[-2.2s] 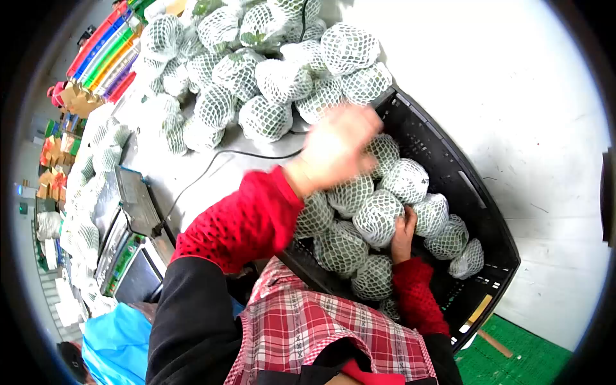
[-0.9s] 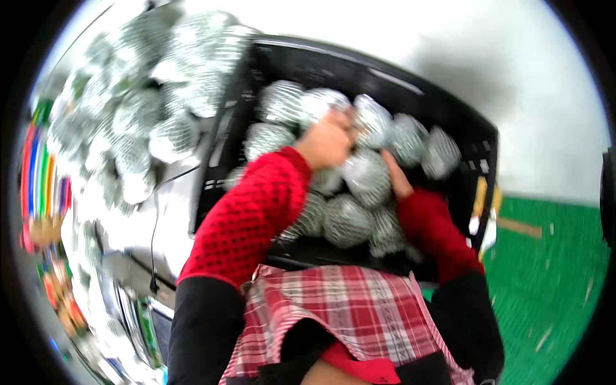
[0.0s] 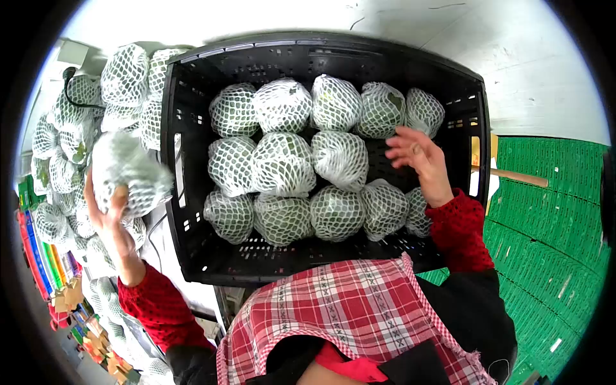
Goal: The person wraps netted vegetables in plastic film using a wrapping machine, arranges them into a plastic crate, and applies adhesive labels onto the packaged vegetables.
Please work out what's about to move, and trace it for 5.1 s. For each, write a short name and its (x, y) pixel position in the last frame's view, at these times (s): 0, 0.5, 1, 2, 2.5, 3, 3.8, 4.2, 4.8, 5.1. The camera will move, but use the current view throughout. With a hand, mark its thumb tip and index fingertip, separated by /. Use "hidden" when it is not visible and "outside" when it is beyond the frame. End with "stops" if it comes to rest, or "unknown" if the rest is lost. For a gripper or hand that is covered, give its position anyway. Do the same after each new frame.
vegetable in white foam net: (130, 176) (389, 159) (394, 158) (392, 162) (392, 162) (392, 162) (400, 166) (388, 175) stops
vegetable in white foam net: (79, 142) (79, 142) (79, 142) (70, 126) (71, 188) (461, 162) (430, 171) (430, 173) (424, 183) (426, 198)
left hand: (121, 187)/(92, 168) (352, 188)/(362, 159) (255, 154)/(242, 94) (74, 124)/(44, 140) (63, 201)/(65, 186) (404, 151)/(390, 128) (403, 183)/(407, 154) (420, 138)/(434, 123) (422, 130)/(432, 111) (150, 301)/(138, 296)
right hand: (407, 144)/(396, 131) (422, 141)/(397, 144) (414, 142)/(404, 146) (455, 132)/(439, 135) (427, 144)/(425, 135) (489, 153)/(480, 135) (440, 144)/(446, 139) (435, 144)/(443, 145) (443, 145)/(444, 141) (449, 132)/(451, 117)

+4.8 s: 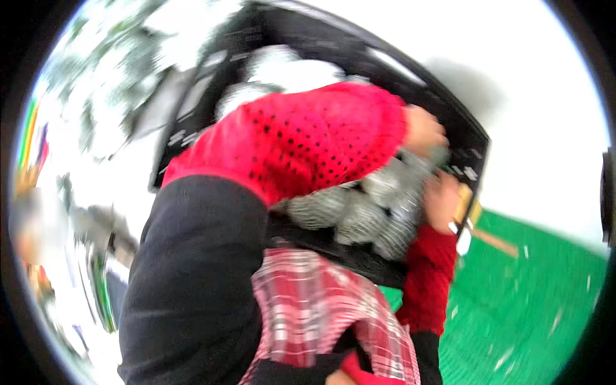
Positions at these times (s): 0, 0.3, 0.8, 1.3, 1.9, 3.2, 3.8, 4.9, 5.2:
strip of blue and white labels: hidden hidden (172, 204) (188, 215) (192, 294) (226, 372) (209, 367) (194, 374) (190, 375)
left hand: (425, 155)/(439, 144) (105, 174)/(95, 166) (180, 212)/(180, 211) (181, 220)/(189, 224) (185, 306)/(189, 290) (207, 334)/(113, 302) (212, 321)/(147, 274) (192, 362)/(204, 350) (186, 366)/(198, 353)
right hand: (436, 178)/(438, 176) (447, 166)/(453, 157) (242, 239)/(233, 216) (287, 209)/(288, 197) (223, 303)/(206, 236) (225, 338)/(204, 349) (230, 323)/(206, 331) (240, 355)/(216, 341) (228, 340)/(213, 343)

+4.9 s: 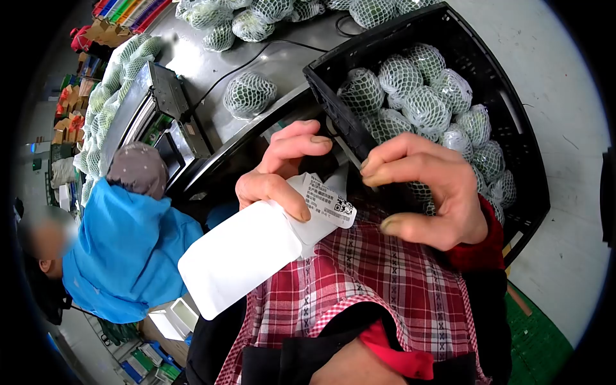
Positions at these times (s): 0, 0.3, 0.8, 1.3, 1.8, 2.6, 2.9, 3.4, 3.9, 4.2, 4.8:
strip of blue and white labels: (265, 245) (256, 245) (277, 282) (268, 193) (285, 179) (332, 123) (332, 136) (322, 131) (376, 126) (410, 118) (405, 142)
single blue adhesive label: hidden hidden hidden hidden hidden (374, 95) (360, 97) (352, 94) (362, 93) stops
left hand: (290, 221)/(306, 219) (282, 221)/(301, 217) (276, 272)/(310, 263) (259, 182)/(308, 188) (293, 169)/(315, 167) (329, 176)/(327, 143) (325, 161)/(322, 137) (323, 163)/(305, 118) (350, 154)/(335, 113) (382, 149)/(374, 146) (362, 149)/(373, 132)
right hand: (387, 226)/(381, 191) (348, 220)/(349, 206) (350, 183)/(352, 186) (361, 193)/(349, 164) (373, 194)/(362, 173) (382, 102)/(378, 107) (365, 106)/(363, 111) (366, 96)/(367, 90) (409, 104)/(402, 55) (427, 95)/(441, 57) (412, 114)/(399, 91)

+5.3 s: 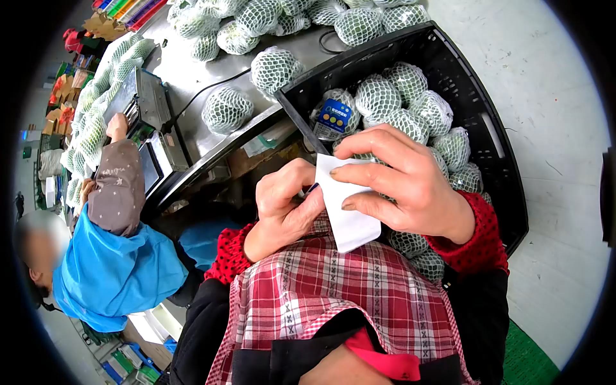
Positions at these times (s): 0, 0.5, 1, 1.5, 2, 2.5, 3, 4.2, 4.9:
strip of blue and white labels: (345, 204) (339, 215) (344, 211) (356, 191) (356, 207) (271, 214) (248, 104) (259, 46) (356, 113)
white label backing paper: hidden hidden hidden hidden hidden (341, 168) (309, 163) (351, 157) (339, 188)
left hand: (329, 186)/(327, 178) (319, 183)/(347, 187) (320, 176)/(349, 176) (341, 186)/(339, 173) (341, 198)/(343, 180) (300, 183)/(271, 154) (298, 148)/(284, 113) (305, 115)/(255, 68) (328, 147)/(313, 101)
right hand: (352, 200)/(349, 174) (343, 196)/(339, 165) (358, 199)/(353, 176) (375, 216)/(377, 201) (364, 176)/(358, 180) (381, 145)/(366, 129) (345, 147)/(325, 99) (369, 133)/(364, 126) (363, 129)/(354, 122)

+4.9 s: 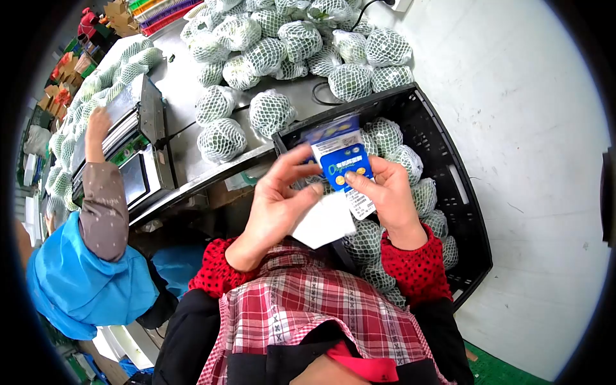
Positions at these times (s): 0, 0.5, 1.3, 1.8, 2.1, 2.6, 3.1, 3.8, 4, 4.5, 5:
strip of blue and white labels: (344, 162) (318, 169) (312, 191) (322, 198) (324, 181) (323, 181) (333, 194) (339, 177) (341, 183) (350, 176) (343, 193)
white label backing paper: (324, 221) (312, 220) (333, 252) (333, 261) (337, 250) (336, 255) (331, 253) (350, 253) (347, 255) (345, 250) (341, 264)
left hand: (319, 187)/(311, 148) (310, 176)/(322, 197) (316, 202)/(326, 223) (324, 201)/(330, 236) (336, 199)/(343, 201) (335, 208)/(340, 210) (335, 209)/(344, 218) (350, 203)/(344, 203) (345, 207)/(343, 205) (341, 207)/(341, 204) (342, 218)/(343, 216)
right hand: (348, 175)/(341, 169) (347, 186)/(343, 168) (358, 208)/(359, 200) (375, 204)/(371, 206) (370, 195)/(361, 185) (364, 211)/(355, 201) (374, 210)/(352, 202) (371, 203)/(364, 192) (368, 209)/(362, 197) (364, 217)/(358, 200) (370, 211)/(360, 204)

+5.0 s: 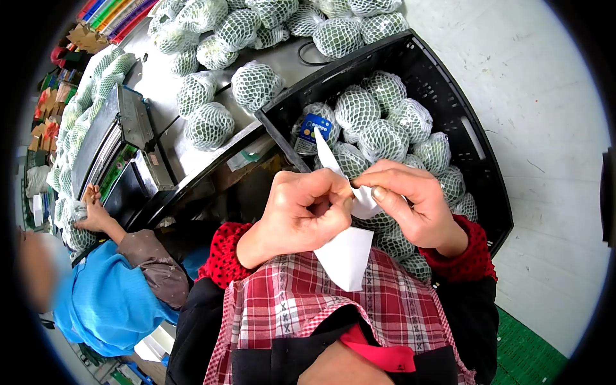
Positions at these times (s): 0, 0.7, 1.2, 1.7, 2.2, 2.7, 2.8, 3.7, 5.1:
strip of blue and white labels: (339, 173) (340, 175) (340, 174) (342, 171) (344, 167) (346, 166) (347, 173) (345, 163) (356, 166)
white label backing paper: (346, 256) (347, 248) (350, 245) (350, 240) (351, 239) (350, 240) (352, 243) (359, 239) (363, 254)
left hand: (342, 202)/(342, 200) (340, 197)/(335, 196) (337, 192)/(337, 192) (342, 188)/(337, 192) (345, 189)/(342, 192) (345, 189)/(342, 193) (342, 191)/(344, 194) (352, 193)/(345, 194) (369, 202)/(359, 201)
right hand: (374, 192)/(360, 185) (373, 197)/(356, 184) (374, 202)/(359, 188) (373, 203)/(360, 190) (373, 202)/(359, 188) (374, 205)/(361, 190) (377, 205)/(363, 190) (377, 206)/(360, 190) (398, 198)/(385, 189)

